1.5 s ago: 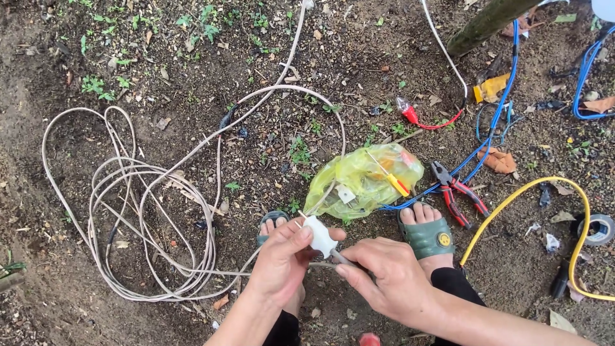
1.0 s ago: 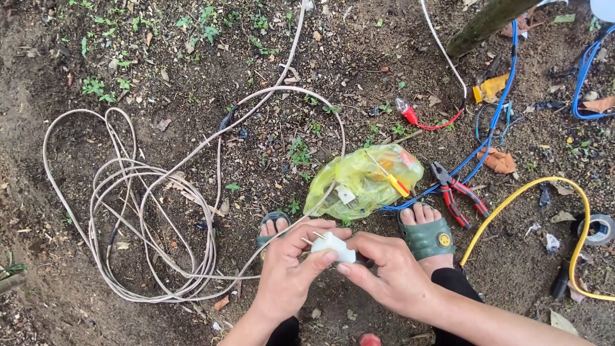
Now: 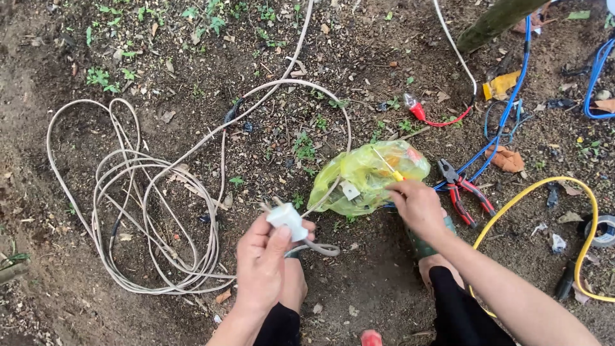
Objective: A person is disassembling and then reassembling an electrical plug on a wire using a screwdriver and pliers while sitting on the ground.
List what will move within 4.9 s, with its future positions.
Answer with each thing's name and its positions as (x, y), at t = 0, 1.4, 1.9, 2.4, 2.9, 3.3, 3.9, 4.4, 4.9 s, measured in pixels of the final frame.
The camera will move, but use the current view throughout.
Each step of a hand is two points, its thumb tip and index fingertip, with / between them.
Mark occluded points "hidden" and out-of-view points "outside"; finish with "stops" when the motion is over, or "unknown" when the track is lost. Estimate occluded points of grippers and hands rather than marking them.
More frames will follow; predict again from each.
white electrical plug on beige cord: (286, 222) (322, 223) (323, 224) (323, 223) (327, 225) (336, 225) (342, 228) stops
left hand: (286, 229)/(294, 210) (329, 237)/(331, 216) (330, 239)/(331, 218) (330, 238)/(331, 218) (333, 240)/(333, 218) (344, 242)/(345, 224) (350, 242)/(352, 225) stops
right hand: (389, 193)/(386, 189) (383, 184)/(382, 184) (380, 203)/(380, 203) (385, 206)/(383, 204) (383, 199)/(387, 197) (345, 239)/(345, 235) (348, 237)/(351, 233) (348, 242)/(347, 232) (352, 240)/(353, 231)

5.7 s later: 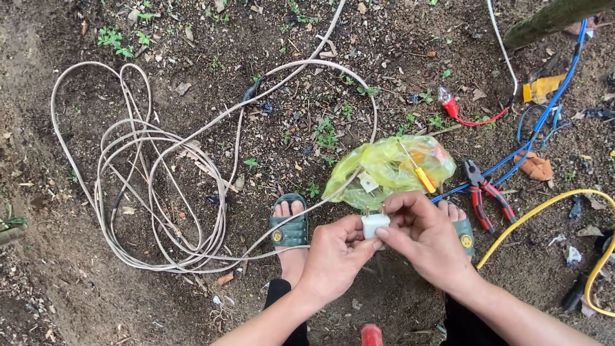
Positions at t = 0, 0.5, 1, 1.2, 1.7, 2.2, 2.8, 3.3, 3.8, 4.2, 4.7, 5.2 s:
white electrical plug on beige cord: (375, 226) (374, 227) (372, 229) (359, 224) (352, 234) (336, 256) (331, 264) (339, 268) (353, 259) (364, 248) (377, 317) (387, 316)
left hand: (383, 243)/(383, 226) (382, 243)/(382, 223) (379, 241)/(380, 227) (362, 230)/(367, 218) (351, 239)/(359, 220) (333, 259)/(346, 248) (325, 263)/(331, 256) (335, 271)/(343, 255) (347, 266)/(354, 246) (363, 260)/(362, 238) (361, 314)/(366, 279) (384, 322)/(382, 307)
right hand: (381, 234)/(388, 211) (382, 233)/(375, 212) (378, 237)/(377, 219) (392, 206)/(386, 198) (399, 192)/(400, 193) (381, 208)/(381, 205) (344, 266)/(355, 257) (349, 265)/(358, 256) (374, 259)/(360, 236) (373, 262)/(386, 221) (417, 336)/(415, 323) (421, 185)/(434, 180)

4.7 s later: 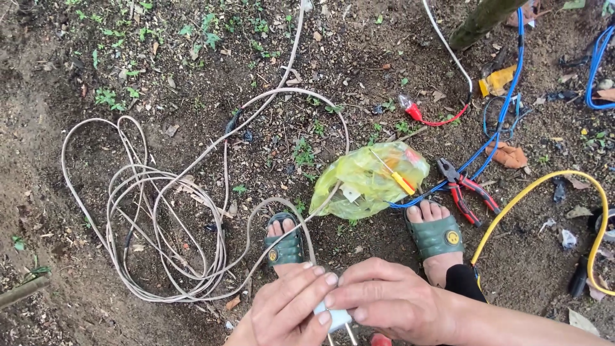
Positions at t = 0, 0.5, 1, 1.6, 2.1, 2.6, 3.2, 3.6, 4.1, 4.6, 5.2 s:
white electrical plug on beige cord: (333, 316) (346, 315) (358, 331) hidden hidden hidden (362, 340) (333, 341) (296, 314) (288, 292) (287, 283)
yellow and red screwdriver: (397, 177) (395, 175) (414, 179) (506, 339) (504, 339) (441, 311) (379, 283) (396, 271) (370, 272) (358, 261) (357, 256)
left hand: (325, 315)/(327, 282) (344, 321)/(342, 307) (349, 326)/(360, 307) (293, 283)/(371, 313) (290, 290)/(369, 310) (312, 302)/(375, 328) outside/(365, 336) outside/(351, 337) (295, 319)/(309, 305) (284, 297)/(300, 281) (284, 289)/(299, 274)
right hand: (366, 329)/(359, 316) (400, 187)/(412, 181) (418, 191)/(418, 178) outside/(498, 326) (473, 344)/outside (453, 328)/outside (396, 271)/(370, 248) (408, 262)/(405, 254) (378, 282)/(380, 260) (364, 271)/(362, 255) (359, 269)/(357, 244)

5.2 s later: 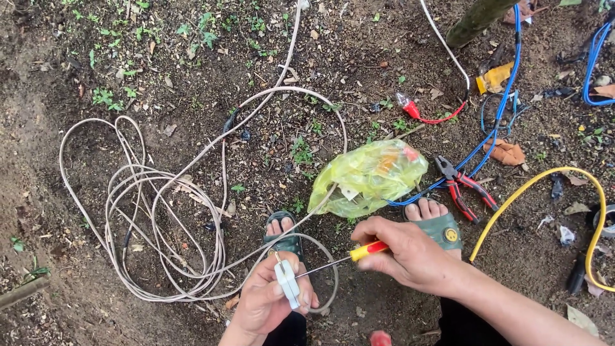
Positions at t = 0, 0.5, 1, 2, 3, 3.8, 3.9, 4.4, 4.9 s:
yellow and red screwdriver: (357, 255) (356, 249) (354, 247) (351, 245) (351, 247) (350, 248) (350, 250) (343, 262) (350, 266)
right hand: (359, 268)/(357, 243) (356, 261)/(350, 237) (356, 263)/(355, 236) (352, 256)/(350, 240) (352, 255)/(349, 246) (352, 256)/(349, 246) (352, 254)/(349, 249) (349, 263)/(348, 251) (359, 269)/(335, 256)

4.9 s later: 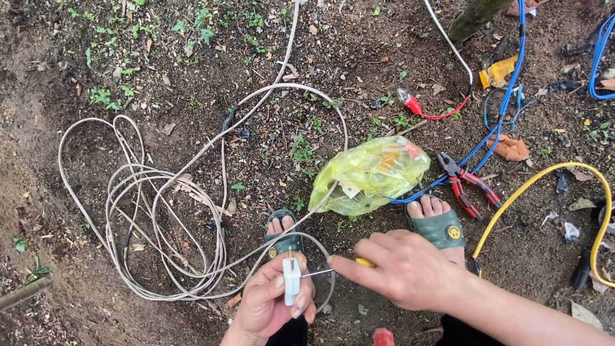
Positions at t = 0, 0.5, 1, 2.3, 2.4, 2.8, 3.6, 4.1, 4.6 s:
white electrical plug on beige cord: (291, 280) (293, 280) (304, 280) (324, 265) (318, 267) (302, 291) (300, 289) (281, 264) (272, 279)
yellow and red screwdriver: (351, 265) (336, 281) (339, 280) (355, 264) (351, 270) (310, 308) (319, 325) (328, 292) (335, 264)
left hand: (286, 282)/(304, 272) (289, 283)/(309, 273) (300, 281)/(317, 269) (336, 282)/(328, 252) (331, 285)/(329, 262) (316, 306)/(310, 284) (307, 308)/(309, 289) (274, 272)/(289, 264) (268, 284)/(289, 264)
right hand: (360, 268)/(336, 256) (342, 286)/(330, 290) (339, 283)/(348, 297) (324, 273)/(345, 267) (320, 277)/(340, 269) (305, 309)/(333, 286) (308, 305)/(335, 299) (311, 287)/(316, 264) (342, 268)/(325, 251)

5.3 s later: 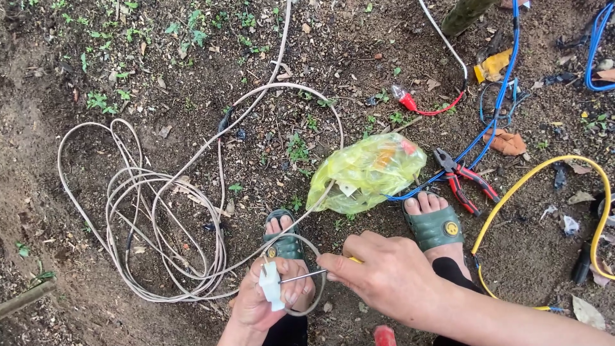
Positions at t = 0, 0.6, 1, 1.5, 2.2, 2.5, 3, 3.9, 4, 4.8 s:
white electrical plug on beige cord: (271, 284) (274, 287) (276, 290) (277, 293) (292, 285) (296, 289) (296, 282) (304, 289) (304, 284) outside
yellow and red screwdriver: (324, 272) (327, 275) (327, 278) (338, 273) (329, 274) (333, 284) (329, 272) (336, 286) (335, 281) outside
left hand: (268, 290)/(288, 273) (271, 292)/(292, 279) (272, 295)/(293, 283) (273, 295)/(294, 284) (285, 286)/(306, 279) (290, 288)/(309, 288) (293, 275)/(312, 272) (300, 287)/(319, 283) (300, 281)/(319, 277) outside
right hand: (330, 271)/(326, 259) (331, 274)/(333, 264) (342, 274)/(333, 266) (343, 272)/(344, 264) (338, 271)/(334, 264) (339, 288)/(342, 303) (348, 263)/(334, 259) (340, 290)/(340, 301) (339, 285)/(338, 297) outside

